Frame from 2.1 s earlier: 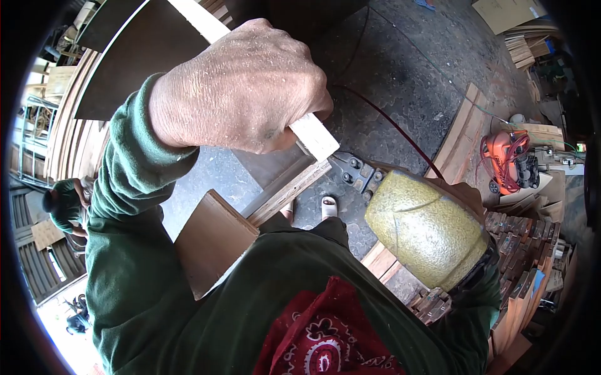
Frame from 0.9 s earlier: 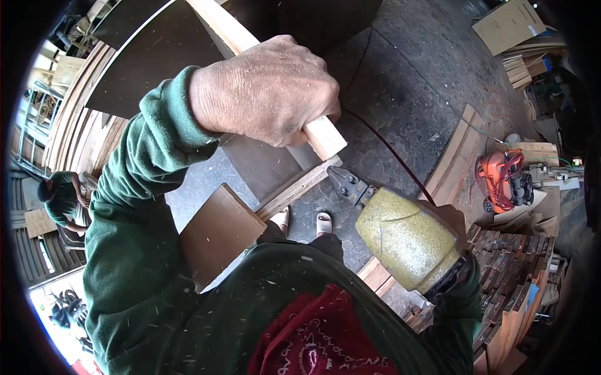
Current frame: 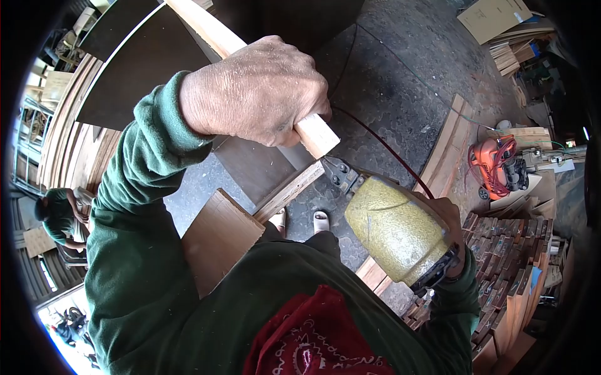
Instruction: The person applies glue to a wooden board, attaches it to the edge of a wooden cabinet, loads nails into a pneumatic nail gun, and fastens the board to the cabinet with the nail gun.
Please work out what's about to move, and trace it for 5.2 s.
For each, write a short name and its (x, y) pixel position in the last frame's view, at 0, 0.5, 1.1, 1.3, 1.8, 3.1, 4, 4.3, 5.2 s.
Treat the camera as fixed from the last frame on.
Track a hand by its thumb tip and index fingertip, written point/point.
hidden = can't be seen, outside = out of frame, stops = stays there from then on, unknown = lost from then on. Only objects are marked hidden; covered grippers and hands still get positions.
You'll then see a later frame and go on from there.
yellow pneumatic nail gun: (394, 228) (388, 233) (389, 233) (385, 231) (412, 212) (496, 72) (507, 1) outside hidden
red air hose: (390, 148) (393, 148) (401, 153) (395, 166) (375, 215) (450, 68) (468, 5) outside outside
left hand: (297, 129)/(308, 116) (301, 129)/(309, 117) (299, 129)/(309, 117) (300, 141)/(306, 125) (275, 132)/(327, 88) (363, 151)/(348, 131) (457, 33)/(452, 39) outside/(415, 8) outside/(404, 1)
right hand: (401, 247)/(396, 188) (390, 245)/(394, 192) (394, 242)/(400, 189) (388, 252)/(396, 196) (396, 229)/(409, 207) (490, 72)/(487, 68) (517, 7)/outside outside unknown

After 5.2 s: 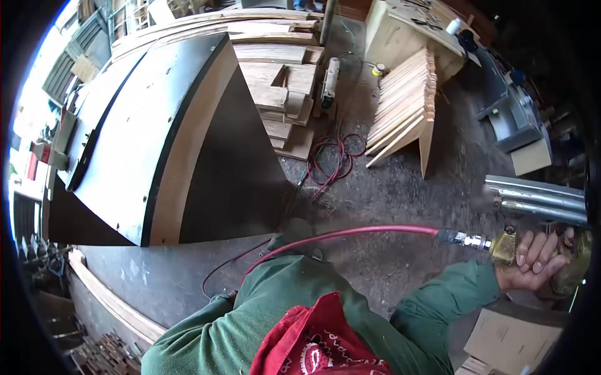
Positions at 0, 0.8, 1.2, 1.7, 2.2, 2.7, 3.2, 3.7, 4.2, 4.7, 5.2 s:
yellow pneumatic nail gun: (549, 230) outside outside outside outside (101, 47) (98, 27) (94, 13) (92, 19) (72, 58) (79, 62)
red air hose: (333, 234) (293, 85) (290, 45) (250, 40) (150, 20) (137, 43) (134, 37) (126, 26) (106, 46) (97, 70) (101, 67)
left hand: (249, 289)/(242, 290) (298, 227)/(295, 237) (308, 202)/(305, 215) (301, 158)/(298, 173) (257, 123)/(262, 143) (169, 37)/(150, 74) (166, 70)/(157, 91) (162, 45)/(142, 72) (135, 77)/(130, 85) (123, 91)/(119, 95) (115, 84)/(109, 90)
right hand: (562, 263)/(569, 225) outside outside outside outside (109, 47)/(104, 51) (104, 30)/(100, 34) (96, 16)/(94, 18) (90, 21)/(89, 23) (71, 61)/(70, 62) (80, 65)/(78, 67)

